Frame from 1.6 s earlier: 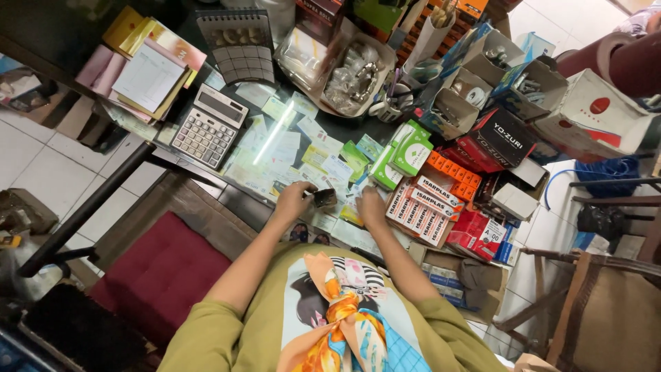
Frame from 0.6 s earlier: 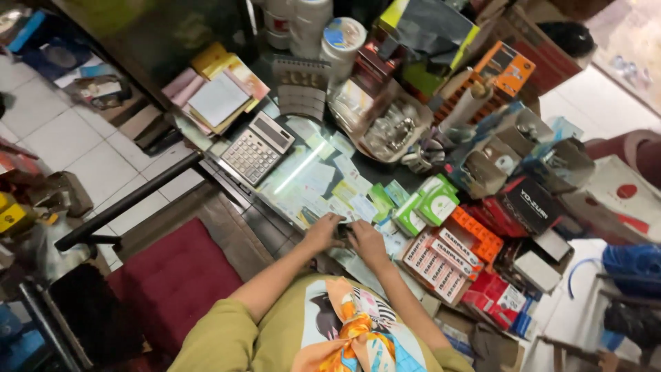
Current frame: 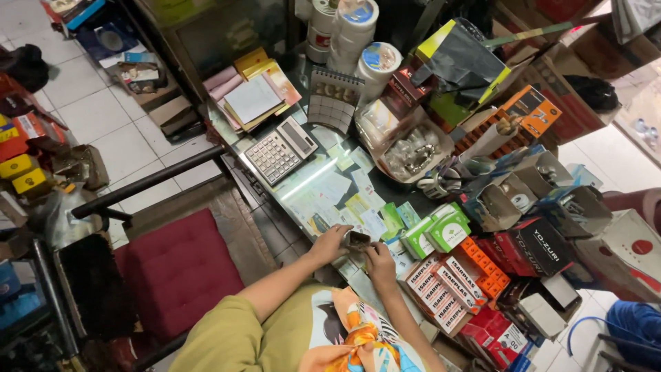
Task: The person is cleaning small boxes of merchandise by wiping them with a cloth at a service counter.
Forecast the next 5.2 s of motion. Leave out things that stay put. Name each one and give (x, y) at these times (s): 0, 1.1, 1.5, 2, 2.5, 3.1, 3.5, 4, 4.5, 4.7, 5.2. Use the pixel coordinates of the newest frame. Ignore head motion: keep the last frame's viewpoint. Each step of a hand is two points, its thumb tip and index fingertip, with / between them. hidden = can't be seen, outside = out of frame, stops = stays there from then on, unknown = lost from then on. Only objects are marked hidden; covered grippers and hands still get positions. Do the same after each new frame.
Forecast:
small open cardboard box of screws: (357, 241) (325, 247) (256, 255) (227, 265) (236, 250) (248, 190) (229, 172) (183, 145) (178, 122) (172, 118) (139, 42)
left hand: (347, 253)/(352, 227) (323, 254)/(327, 239) (259, 264)/(255, 245) (225, 280)/(224, 257) (240, 264)/(237, 243) (246, 205)/(245, 182) (226, 188)/(227, 164) (188, 163)/(185, 140) (183, 135)/(171, 110) (176, 130)/(163, 106) (147, 58)/(127, 28)
right hand: (366, 251)/(365, 251) (334, 254)/(334, 250) (267, 264)/(266, 259) (234, 273)/(235, 270) (245, 256)/(248, 253) (256, 195)/(255, 192) (236, 178)/(234, 174) (188, 151)/(188, 145) outside outside outside

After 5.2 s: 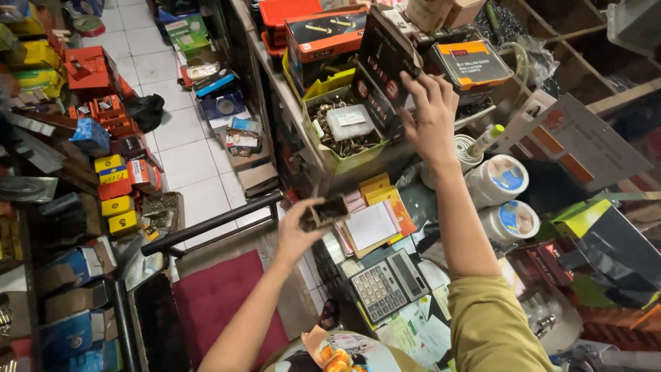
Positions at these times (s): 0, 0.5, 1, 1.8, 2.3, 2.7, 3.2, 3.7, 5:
small open cardboard box of screws: (326, 213) (301, 155) (293, 164) (292, 169) (312, 157) (368, 131) (371, 138) hidden hidden
cardboard lid flap, tan inside and black outside: (388, 57) (366, 69) (382, 66) stops
small translucent plastic case: (350, 122) (350, 122) (339, 101) (329, 104) (339, 104) (339, 104) hidden hidden hidden
left hand: (329, 227)/(321, 200) (311, 174)/(292, 148) (301, 181)/(280, 158) (299, 187)/(283, 163) (316, 175)/(297, 150) (364, 148)/(351, 123) (365, 153)/(354, 141) (349, 124)/(330, 106) outside/(470, 361)
right hand: (401, 108)/(405, 75) (359, 133)/(349, 87) (349, 122)/(336, 85) (331, 90)/(314, 60) (363, 132)/(349, 133) (399, 128)/(388, 113) (412, 147)/(404, 129) (430, 151)/(427, 145) outside

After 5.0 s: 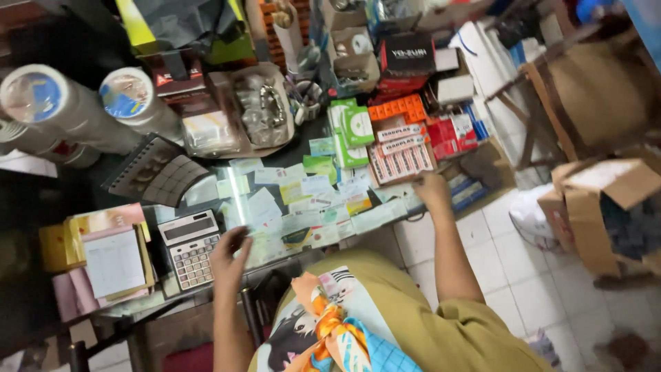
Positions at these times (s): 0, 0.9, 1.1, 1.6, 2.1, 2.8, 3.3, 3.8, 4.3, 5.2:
black-handled scissors: hidden (301, 105) (226, 230) outside outside outside outside outside outside outside
left hand: (252, 238)/(244, 227) (276, 245)/(264, 229) (211, 253)/(196, 234) outside outside outside outside outside outside outside
right hand: (415, 184)/(416, 179) (306, 112)/(308, 102) (227, 224)/(219, 217) (49, 370)/(39, 369) outside outside outside outside outside outside

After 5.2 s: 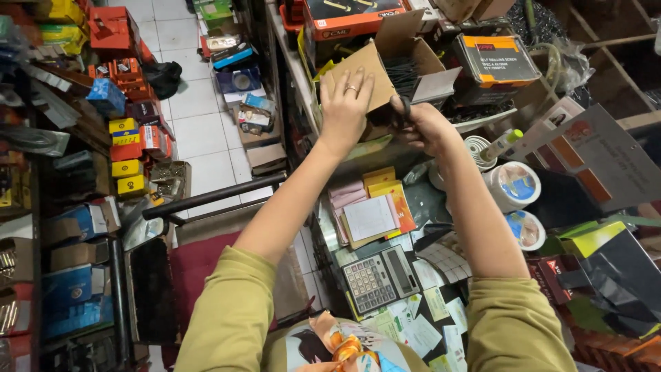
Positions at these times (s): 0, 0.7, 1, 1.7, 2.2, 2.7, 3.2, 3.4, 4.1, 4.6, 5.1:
cardboard lid flap, tan inside and black outside: (357, 79) (366, 62) (391, 50) (407, 48) (407, 46) (403, 38) (384, 39) (377, 39) (351, 75) (351, 77) (350, 81)
black-handled scissors: (401, 112) (415, 154) (415, 125) (405, 99) (398, 82) (429, 54) (400, 103) (396, 125) (384, 87) (388, 76) (387, 79)
left hand: (362, 94)/(372, 76) (353, 57)/(364, 66) (377, 44)/(380, 48) (386, 29)/(391, 33) (385, 24)/(389, 26) (391, 21)/(397, 23) unknown
right hand: (391, 96)/(397, 126) (419, 185)/(448, 172) (405, 152)/(435, 154) (417, 107)/(416, 106) (410, 99)/(414, 95) (422, 88)/(420, 87) (413, 120)/(438, 106) (388, 151)/(415, 161) (382, 71)/(381, 110) (378, 61)/(396, 91) (371, 71)/(386, 91)

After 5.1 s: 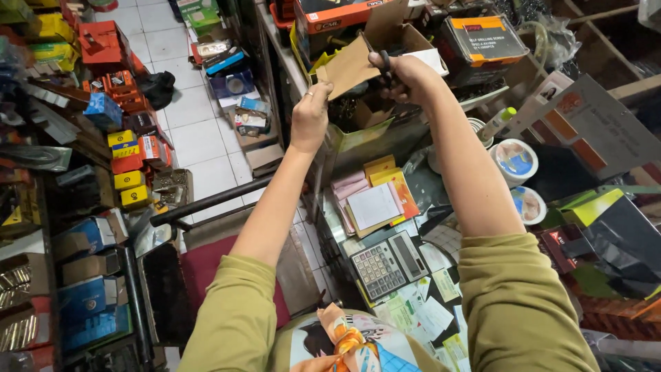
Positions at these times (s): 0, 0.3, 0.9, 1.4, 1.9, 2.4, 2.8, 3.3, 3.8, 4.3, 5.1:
cardboard lid flap, tan inside and black outside: (347, 68) (344, 68) (335, 77) (257, 192) (309, 260) outside outside hidden hidden hidden hidden
black-handled scissors: (382, 64) (380, 67) (371, 63) (383, 296) outside outside outside outside outside outside (578, 362)
left hand: (318, 97)/(331, 89) (312, 96)/(328, 88) (295, 101)/(313, 85) (248, 211)/(240, 211) (301, 277)/(295, 273) outside outside/(361, 368) outside outside outside outside/(606, 371)
right hand: (367, 57)/(382, 76) (366, 61)/(383, 78) (359, 53)/(369, 78) (384, 303)/(386, 299) outside outside outside outside outside outside outside

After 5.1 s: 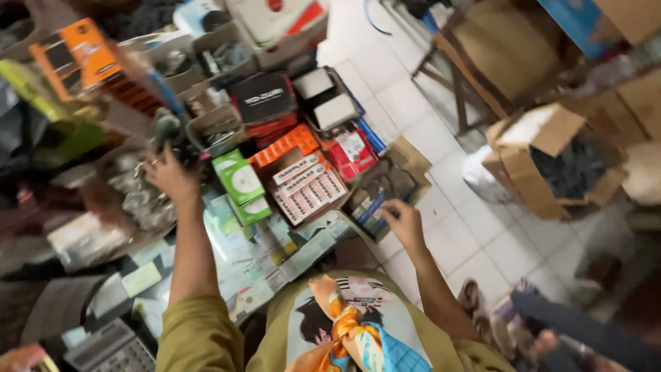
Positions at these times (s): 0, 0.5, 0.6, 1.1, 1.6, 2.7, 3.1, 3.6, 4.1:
black-handled scissors: (182, 153) (200, 174) (208, 174) hidden hidden hidden hidden hidden hidden
brown-grey cloth: (398, 182) (393, 179) (408, 175) (470, 199) (523, 179) (465, 88) (442, 55) (435, 61) (466, 92)
larger brown-grey cloth: hidden (376, 177) (379, 177) (396, 179) (447, 140) (384, 42) (304, 12) (307, 23) (307, 23)
left hand: (200, 163)/(168, 146) (210, 180)/(195, 164) (220, 180)/(209, 165) (396, 197)/(405, 186) (477, 144)/(469, 140) outside outside (471, 61)/(428, 49) (455, 115)/(452, 113)
right hand: (380, 211)/(383, 204) (410, 184)/(413, 180) (441, 176)/(446, 171) (500, 189)/(508, 186) (537, 177)/(540, 176) (485, 68)/(482, 67) (456, 32)/(452, 34) (428, 32)/(423, 34) (472, 72)/(468, 71)

